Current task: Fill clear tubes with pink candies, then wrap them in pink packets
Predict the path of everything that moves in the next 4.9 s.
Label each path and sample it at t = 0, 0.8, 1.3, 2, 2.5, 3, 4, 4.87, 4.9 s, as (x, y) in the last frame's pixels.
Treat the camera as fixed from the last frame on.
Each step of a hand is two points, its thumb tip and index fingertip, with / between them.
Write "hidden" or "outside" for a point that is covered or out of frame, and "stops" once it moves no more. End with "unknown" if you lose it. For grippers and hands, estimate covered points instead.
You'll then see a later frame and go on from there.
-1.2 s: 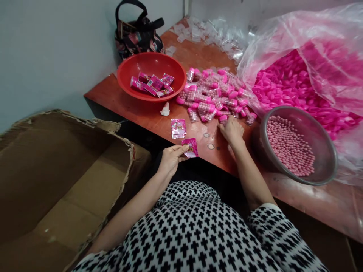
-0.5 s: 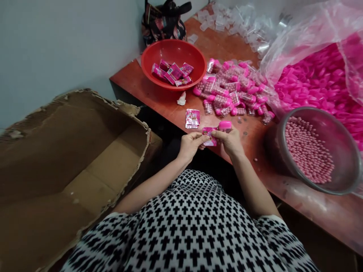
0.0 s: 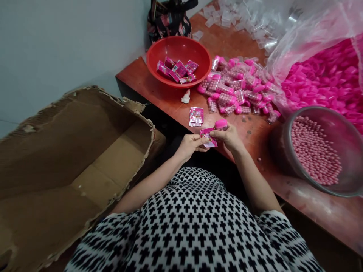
pink packet: (208, 138) (199, 128) (203, 127) (202, 128) (200, 134) (192, 134) (119, 143) stops
pink packet: hidden hidden hidden hidden hidden hidden (204, 116) (202, 127) (202, 127)
candy tube with pink cap: (221, 127) (208, 143) (209, 139) (208, 140) (206, 144) (202, 141) hidden hidden hidden
left hand: (211, 138)/(210, 142) (202, 127)/(200, 133) (210, 133)/(205, 137) (211, 134)/(208, 140) (209, 136)/(207, 142) (202, 139)/(200, 144) (203, 125)/(204, 121) (202, 127)/(199, 130) (202, 126)/(199, 130)
right hand: (209, 133)/(218, 131) (208, 145)/(210, 140) (208, 144)/(216, 141) (212, 145)/(216, 143) (209, 148)/(214, 145) (202, 146)/(206, 142) (208, 122)/(213, 118) (224, 96)/(232, 94) (223, 95)/(231, 93)

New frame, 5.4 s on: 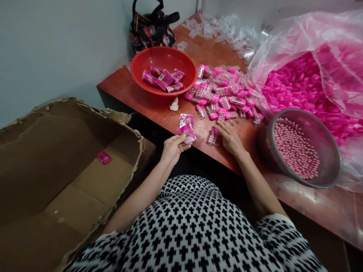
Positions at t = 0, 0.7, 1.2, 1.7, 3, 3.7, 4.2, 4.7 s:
pink packet: (187, 134) (186, 132) (192, 130) (197, 131) (193, 135) (93, 134) (106, 152) (106, 152)
candy tube with pink cap: (213, 136) (204, 146) (198, 145) (201, 145) (197, 149) hidden hidden hidden
left hand: (187, 135)/(186, 137) (186, 131)/(185, 135) (195, 134)/(191, 136) (203, 138)/(201, 142) (200, 141)/(197, 147) (136, 136)/(145, 132) (190, 127)/(191, 124) (199, 136)/(198, 138)
right hand: (221, 135)/(214, 128) (204, 151)/(205, 150) (198, 150)/(200, 151) (200, 148)/(202, 149) (199, 154)/(202, 150) (193, 146)/(194, 150) (199, 135)/(199, 138) (199, 135)/(202, 128)

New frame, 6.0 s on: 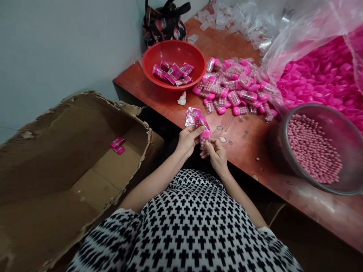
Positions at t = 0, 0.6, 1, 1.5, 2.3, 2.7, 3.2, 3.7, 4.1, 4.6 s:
pink packet: (201, 124) (206, 126) (200, 129) (142, 150) stops
pink packet: hidden hidden hidden hidden (203, 127) (202, 131) (195, 131) (193, 129) (197, 128) (198, 128)
candy tube with pink cap: hidden hidden hidden hidden hidden hidden (212, 126) (212, 136) (206, 140) (209, 137)
left hand: (206, 128)/(203, 128) (212, 135)/(209, 139) (206, 138)/(205, 140) (184, 116)/(181, 109) (203, 127)/(200, 128) (204, 130)/(201, 133) (196, 127)/(193, 132) (192, 123)/(191, 128) (196, 122)/(194, 126) (197, 122)/(196, 126)
right hand: (207, 143)/(206, 141) (209, 139)/(211, 138) (206, 140)/(208, 139) (207, 134)/(208, 137) (203, 127)/(207, 120) (224, 114)/(217, 107) (219, 124)/(208, 122) (212, 136)/(210, 140) (207, 139)/(205, 142) (208, 137)/(206, 141)

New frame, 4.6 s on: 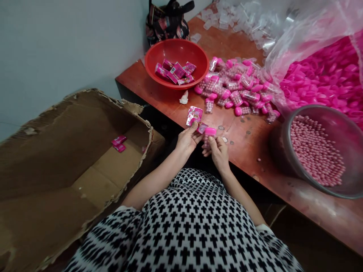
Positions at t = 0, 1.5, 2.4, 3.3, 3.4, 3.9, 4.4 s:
pink packet: (200, 127) (205, 123) (199, 122) (129, 143) stops
pink packet: hidden hidden hidden hidden hidden (204, 119) (196, 130)
left hand: (198, 121)/(198, 125) (212, 132)/(208, 136) (205, 130)/(205, 133) (197, 120)/(195, 112) (197, 119)/(197, 113) (201, 125)/(200, 118) (198, 127)/(195, 132)
right hand: (210, 137)/(207, 140) (209, 138)/(206, 142) (209, 142)/(212, 138) (207, 133)/(209, 136) (208, 132)/(209, 136) (205, 120)/(210, 115) (203, 106)/(212, 105)

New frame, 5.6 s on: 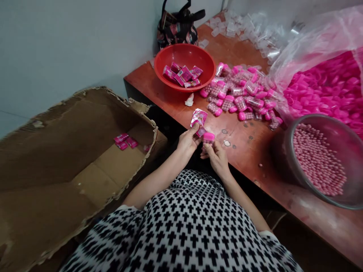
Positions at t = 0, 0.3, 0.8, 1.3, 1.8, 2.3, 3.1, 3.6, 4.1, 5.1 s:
pink packet: (199, 129) (200, 129) (200, 129) (206, 125) (207, 128) (200, 126) (202, 129) (203, 131) (205, 129) (200, 135)
left hand: (199, 122)/(197, 127) (200, 121)/(198, 127) (199, 120)/(198, 126) (212, 129)/(208, 129) (215, 135)/(211, 140) (209, 135)/(206, 138) (209, 137)/(207, 140) (207, 136)/(206, 142) (204, 139)/(207, 142) (204, 141)/(205, 146)
right hand: (206, 145)/(206, 147) (206, 143)/(205, 146) (206, 142)/(206, 145) (207, 143)/(206, 144) (208, 143)/(207, 144) (210, 147)/(210, 143) (209, 151)/(211, 149) (210, 150)/(211, 148) (213, 150)/(214, 149) (206, 147)/(208, 146)

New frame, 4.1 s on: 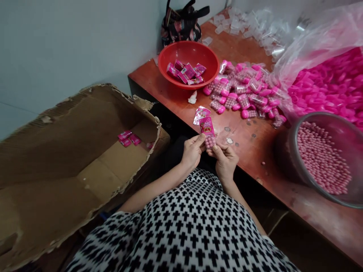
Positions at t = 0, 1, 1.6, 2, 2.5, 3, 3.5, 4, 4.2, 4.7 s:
pink packet: (207, 127) (203, 133) (119, 144) stops
candy tube with pink cap: hidden (218, 106) (218, 106) (218, 106) (218, 106) (218, 106) (218, 106) (208, 133) stops
left hand: (207, 135)/(210, 139) (207, 137)/(207, 142) (195, 98)/(193, 97) (197, 100)/(193, 98) (203, 118)/(206, 117) (203, 128)/(203, 132) (197, 127)/(195, 130) (196, 120)/(197, 124) (201, 121)/(202, 127) (205, 120)/(204, 128)
right hand: (215, 146)/(216, 146) (209, 143)/(211, 143) (211, 138)/(211, 137) (214, 137)/(213, 137) (212, 123)/(212, 123) (202, 126)/(203, 119) (223, 105)/(217, 104) (206, 140)/(207, 143) stops

